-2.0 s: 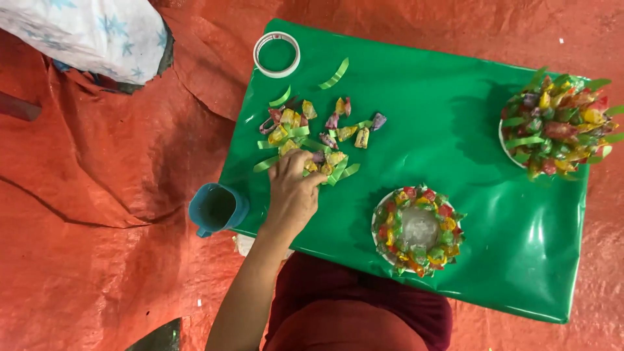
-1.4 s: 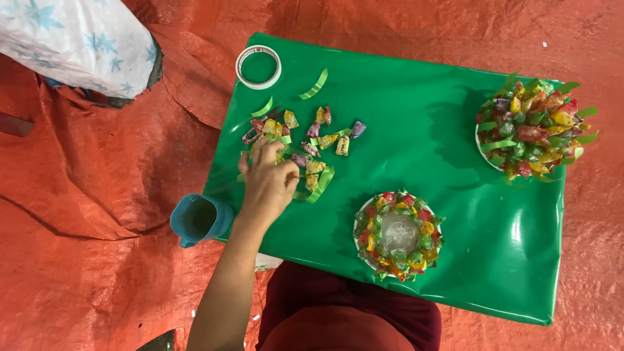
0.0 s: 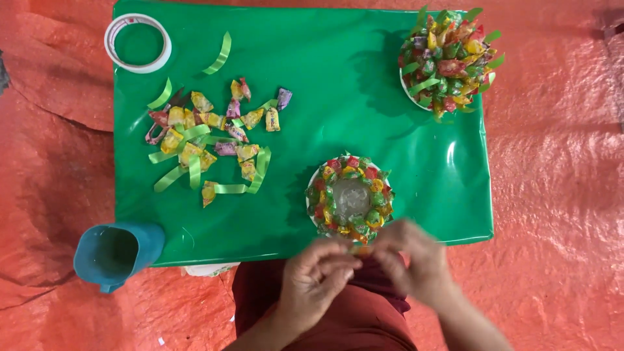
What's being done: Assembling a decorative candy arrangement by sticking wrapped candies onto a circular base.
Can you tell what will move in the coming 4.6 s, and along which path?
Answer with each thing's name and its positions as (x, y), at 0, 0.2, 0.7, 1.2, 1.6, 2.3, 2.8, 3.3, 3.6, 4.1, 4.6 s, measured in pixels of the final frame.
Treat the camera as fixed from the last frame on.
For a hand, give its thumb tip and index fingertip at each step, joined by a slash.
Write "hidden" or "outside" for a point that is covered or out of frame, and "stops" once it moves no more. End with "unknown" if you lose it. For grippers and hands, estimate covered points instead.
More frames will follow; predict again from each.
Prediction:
orange wrapped candy: (359, 251) (353, 195) (330, 180) (334, 178) (336, 174) (332, 185) (338, 186) (344, 187) stops
pink-purple wrapped candy: (233, 108) (233, 108) (233, 108) (233, 108) (233, 108) (233, 108) (233, 108) (233, 108) (235, 110) (254, 136) (364, 260)
left hand: (346, 268)/(340, 250) (319, 202)/(322, 192) (330, 187)/(328, 174) (330, 189)/(328, 173) (330, 188)/(330, 172) (329, 183)/(331, 174) (333, 182)/(330, 173) (312, 177)/(314, 165) (241, 115)/(237, 112) (256, 145)/(258, 133) (365, 266)/(362, 250)
right hand: (375, 248)/(375, 245) (361, 187)/(360, 188) (331, 173)/(339, 173) (335, 175)/(342, 174) (345, 169)/(343, 166) (337, 175)/(343, 180) (330, 174)/(333, 181) (376, 184)/(374, 177) (449, 212)/(442, 197) (458, 231)/(455, 220) (376, 257)/(383, 246)

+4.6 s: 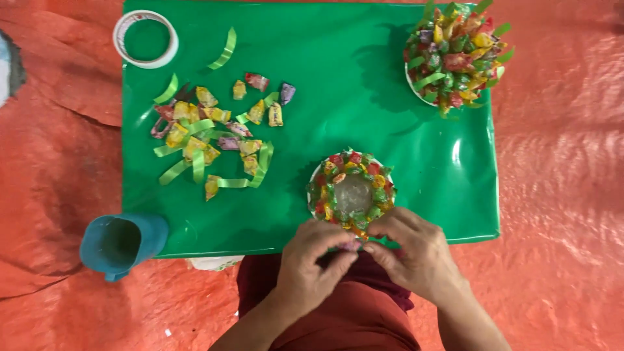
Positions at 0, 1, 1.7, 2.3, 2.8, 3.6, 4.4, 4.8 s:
pink-purple wrapped candy: (349, 246) (335, 178) (339, 177) (343, 173) (351, 172) stops
red wrapped candy: (256, 81) (256, 81) (256, 81) (256, 81) (256, 81) (258, 115) (329, 248) (359, 292)
left hand: (354, 254)/(349, 237) (314, 235)/(310, 219) (313, 233)/(310, 219) (310, 233)/(308, 219) (308, 234)/(306, 220) (271, 236)/(265, 220) (336, 256)/(332, 245) (350, 293)/(361, 278)
right hand: (364, 246)/(372, 234) (363, 171)/(359, 171) (358, 163)/(357, 166) (359, 165)/(361, 164) (330, 136)/(327, 132) (268, 103)/(270, 104) (348, 247)/(341, 244) (365, 290)/(364, 290)

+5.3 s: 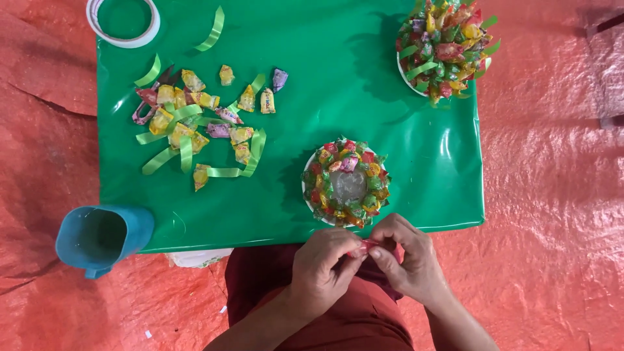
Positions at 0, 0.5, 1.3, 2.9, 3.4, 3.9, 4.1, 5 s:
red wrapped candy: (362, 249) (371, 178) (364, 168) stops
red wrapped candy: (188, 97) (188, 97) (188, 97) hidden hidden (211, 105) (209, 106) (214, 138)
left hand: (364, 252)/(359, 245) (337, 187)/(343, 181) (348, 174)/(355, 151) (196, 106)/(196, 97) (217, 107)/(207, 99) (206, 110)/(206, 95) (208, 117)/(204, 103) (213, 142)/(204, 133)
right hand: (369, 251)/(373, 248) (382, 173)/(385, 174) (370, 162)/(377, 167) unknown

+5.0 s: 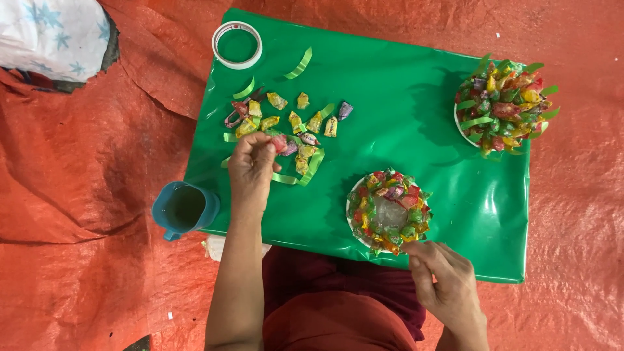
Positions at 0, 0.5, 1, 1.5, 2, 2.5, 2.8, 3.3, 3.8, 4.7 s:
red wrapped candy: (278, 144) (341, 224) (414, 216) (444, 235) (440, 254) (439, 253) (443, 255) (449, 258) (452, 238) (401, 209)
green ribbon strip: hidden hidden (256, 181) (332, 203) (332, 215) (253, 158) (253, 155) (251, 161) stops
left hand: (275, 148)/(270, 139) (337, 233)/(337, 221) (274, 194)/(280, 185) (317, 185)/(330, 175) (323, 206)/(322, 202) (260, 180)/(258, 176) (259, 170)/(257, 166) (306, 174)/(302, 151) (352, 183)/(350, 172) (333, 212)/(334, 198)
right hand: (411, 256)/(403, 250) (351, 222)/(349, 222) (431, 221)/(428, 224) (457, 235)/(445, 243) (452, 261)/(440, 263) (452, 263)/(440, 266) (454, 264)/(443, 269) (457, 266)/(448, 264) (459, 247)/(454, 249) (412, 205)/(420, 214)

